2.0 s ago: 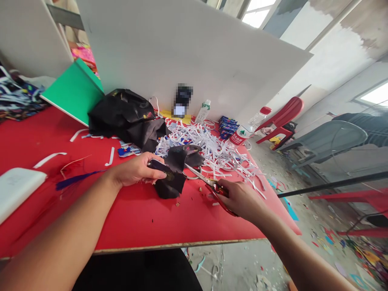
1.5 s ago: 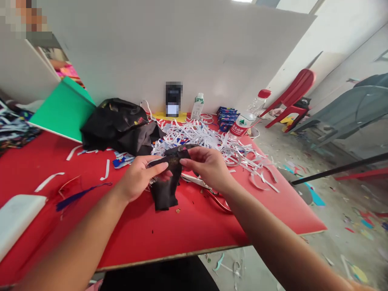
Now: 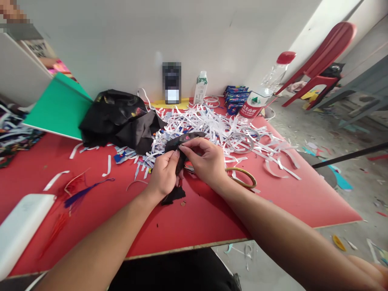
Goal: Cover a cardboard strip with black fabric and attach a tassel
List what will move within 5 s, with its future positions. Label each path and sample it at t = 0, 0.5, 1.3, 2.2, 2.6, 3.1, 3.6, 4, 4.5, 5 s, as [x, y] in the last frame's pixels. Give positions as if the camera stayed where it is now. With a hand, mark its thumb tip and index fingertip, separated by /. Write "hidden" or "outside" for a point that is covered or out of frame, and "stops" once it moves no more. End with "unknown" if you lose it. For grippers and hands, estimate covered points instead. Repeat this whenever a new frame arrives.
black fabric-covered strip with white tassel: [178, 163] [177, 161] [172, 170] [168, 171] [167, 170] [171, 169] [170, 166] [173, 162] [179, 155] [177, 159]
left hand: [182, 148]/[181, 168] [179, 148]/[179, 166] [173, 146]/[172, 159] [169, 144]/[171, 146] [162, 141]/[167, 146] [167, 145]/[159, 165] [162, 142]/[156, 165] [167, 145]/[164, 164] [181, 152]/[176, 163] [182, 152]/[177, 166]
right hand: [182, 146]/[181, 149] [183, 141]/[182, 142] [167, 165]/[177, 174] [169, 166]/[178, 173] [170, 166]/[180, 173] [171, 161]/[178, 171] [165, 172]/[173, 169] [174, 156]/[179, 157] [185, 142]/[189, 140] [187, 137]/[189, 147]

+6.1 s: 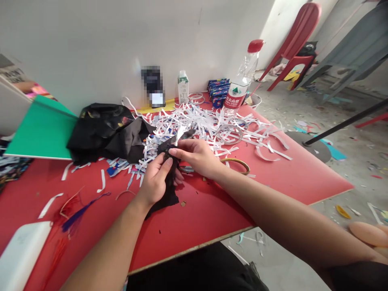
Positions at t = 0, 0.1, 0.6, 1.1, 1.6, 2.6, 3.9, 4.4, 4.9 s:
black fabric-covered strip with white tassel: [169, 166] [172, 166] [167, 175] [167, 171] [165, 170] [165, 159] [164, 162] [160, 160] [171, 179]
smartphone: [154, 87] [154, 87] [154, 87] [154, 87] [154, 87] [154, 87] [154, 87] [150, 89] [151, 110]
left hand: [175, 156]/[175, 162] [179, 158]/[179, 163] [179, 162]/[181, 162] [177, 156]/[179, 170] [169, 151]/[175, 166] [172, 154]/[172, 173] [164, 156]/[164, 173] [174, 166]/[177, 176] [169, 156]/[140, 136]
right hand: [169, 148]/[174, 154] [170, 146]/[173, 156] [170, 153]/[174, 159] [166, 150]/[184, 162] [167, 154]/[168, 150] [167, 150]/[177, 161] [172, 139]/[178, 145] [154, 92]/[158, 89] [158, 100]/[163, 104]

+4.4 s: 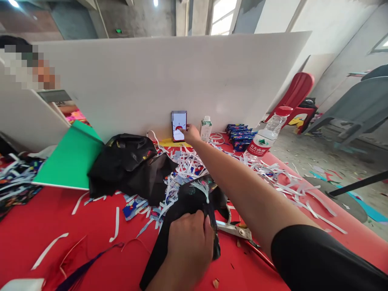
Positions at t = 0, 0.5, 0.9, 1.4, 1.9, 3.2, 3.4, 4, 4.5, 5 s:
black fabric-covered strip with white tassel: [188, 209] [207, 245] stops
smartphone: [179, 127] [190, 153] [200, 184] stops
left hand: [201, 217]/[204, 230] [199, 205]/[169, 177] [210, 217]/[179, 176] [211, 217]/[180, 177] [209, 217]/[181, 177] [207, 217]/[181, 178] [207, 216]/[182, 178] [208, 217]/[181, 178] stops
right hand: [179, 128]/[182, 126] [192, 143]/[194, 146] [206, 210]/[198, 171] [210, 218]/[197, 169] [208, 220]/[197, 169] [206, 219]/[197, 168] [206, 220]/[198, 168] [206, 219]/[198, 167] [210, 208]/[198, 168] [213, 199]/[199, 169]

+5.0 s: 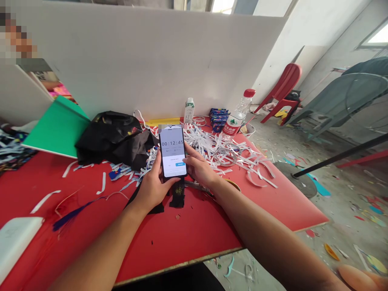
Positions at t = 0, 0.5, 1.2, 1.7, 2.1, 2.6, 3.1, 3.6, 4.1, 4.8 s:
smartphone: [173, 152] [173, 152] [177, 154] [180, 156] [181, 157] [181, 156] [181, 155] [181, 155] [177, 154] [177, 154]
left hand: [178, 178]/[157, 148] [178, 177]/[159, 149] [178, 180]/[162, 150] stops
right hand: [180, 161]/[174, 141] [176, 166]/[173, 142] [184, 150]/[178, 151] [187, 146]/[185, 152] [190, 142]/[189, 155] [191, 144]/[187, 154] [191, 143]/[187, 154] [188, 145]/[182, 148] [184, 158]/[176, 142] [185, 156]/[177, 143]

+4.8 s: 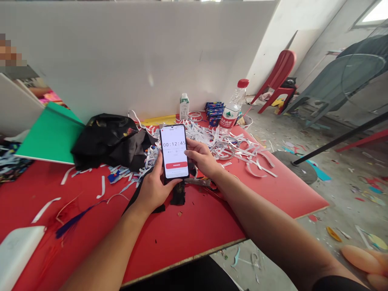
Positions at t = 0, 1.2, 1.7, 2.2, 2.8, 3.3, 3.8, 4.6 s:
black fabric-covered strip with white tassel: [173, 192] [173, 192] [173, 192] [173, 192] [173, 192] [173, 192] [173, 192] [165, 171]
smartphone: [175, 152] [174, 152] [174, 152] [166, 149] [156, 106] [159, 106] [156, 107] [156, 108]
right hand: [182, 153]/[173, 141] [182, 153]/[172, 141] [182, 154]/[172, 141] [165, 161]/[167, 145] [148, 124]/[161, 109] [154, 112]/[160, 109] [154, 113]/[160, 110] [197, 229]/[191, 217]

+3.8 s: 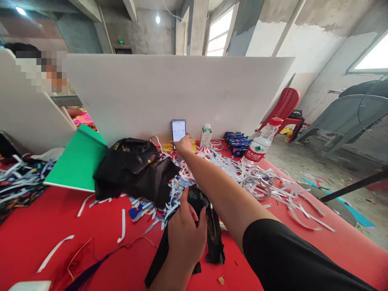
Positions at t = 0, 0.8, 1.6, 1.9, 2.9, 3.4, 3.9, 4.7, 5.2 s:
red-handled scissors: [222, 225] [222, 225] [222, 225] [223, 201] [235, 185] [225, 201] [201, 220] [225, 193] [216, 207]
black fabric-covered strip with white tassel: [200, 217] [194, 206] [198, 217] [198, 219] [194, 218] [203, 228] [199, 229] [197, 214] [201, 218]
left hand: [200, 207]/[186, 189] [223, 234]/[198, 226] [212, 211]/[215, 208] [212, 211]/[210, 207] [202, 202]/[194, 189] [215, 202]/[209, 218] [208, 202]/[204, 213] [215, 211]/[209, 207] [218, 204]/[193, 190]
right hand: [177, 138]/[181, 136] outside/[245, 290] outside/[235, 274] [245, 237]/[237, 234] [256, 196]/[259, 197] [241, 224]/[239, 211] [223, 239]/[229, 230] [235, 207]/[236, 211] [240, 223]/[240, 228]

